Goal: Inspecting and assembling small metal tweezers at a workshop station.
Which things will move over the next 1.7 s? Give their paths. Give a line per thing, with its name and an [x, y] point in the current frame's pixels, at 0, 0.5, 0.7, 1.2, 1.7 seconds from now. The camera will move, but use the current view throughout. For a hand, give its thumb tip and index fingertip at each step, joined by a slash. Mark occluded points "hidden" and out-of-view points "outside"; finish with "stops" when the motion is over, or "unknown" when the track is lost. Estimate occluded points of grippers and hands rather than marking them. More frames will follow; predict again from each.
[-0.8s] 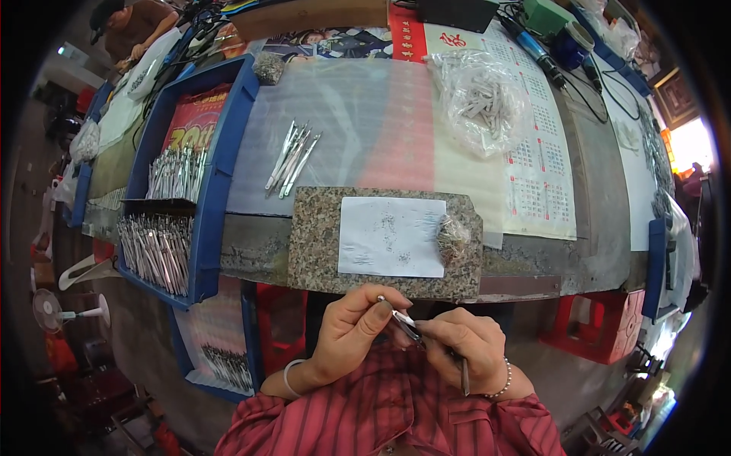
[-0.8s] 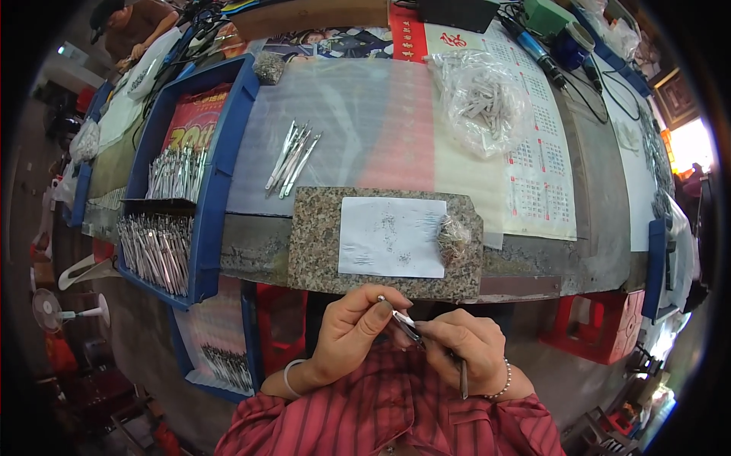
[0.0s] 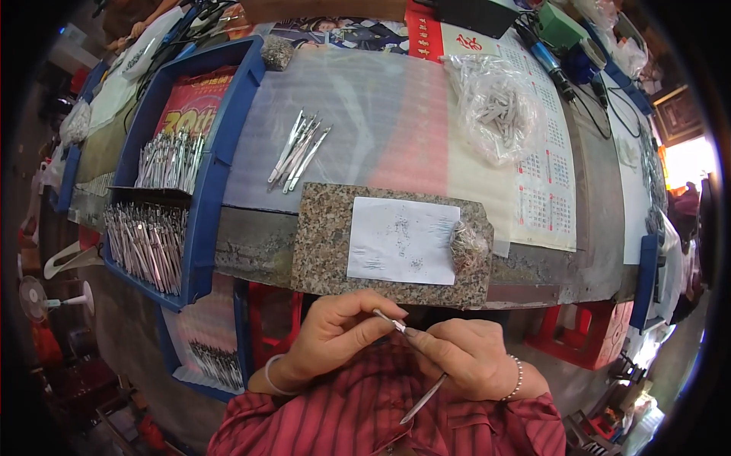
silver metal tweezers: [392, 321] [379, 262] [378, 248] [368, 252] [369, 253]
dark long-handled metal pliers: [434, 365] [422, 289] [509, 265] [429, 268] [426, 258]
left hand: [386, 320]/[397, 310] [364, 266]/[364, 252] [359, 256]/[355, 245] [349, 262]/[348, 244] [347, 261]/[347, 245]
right hand: [423, 352]/[412, 336] [428, 277]/[408, 250] [470, 248]/[460, 211] [387, 278]/[394, 242] [400, 259]/[401, 235]

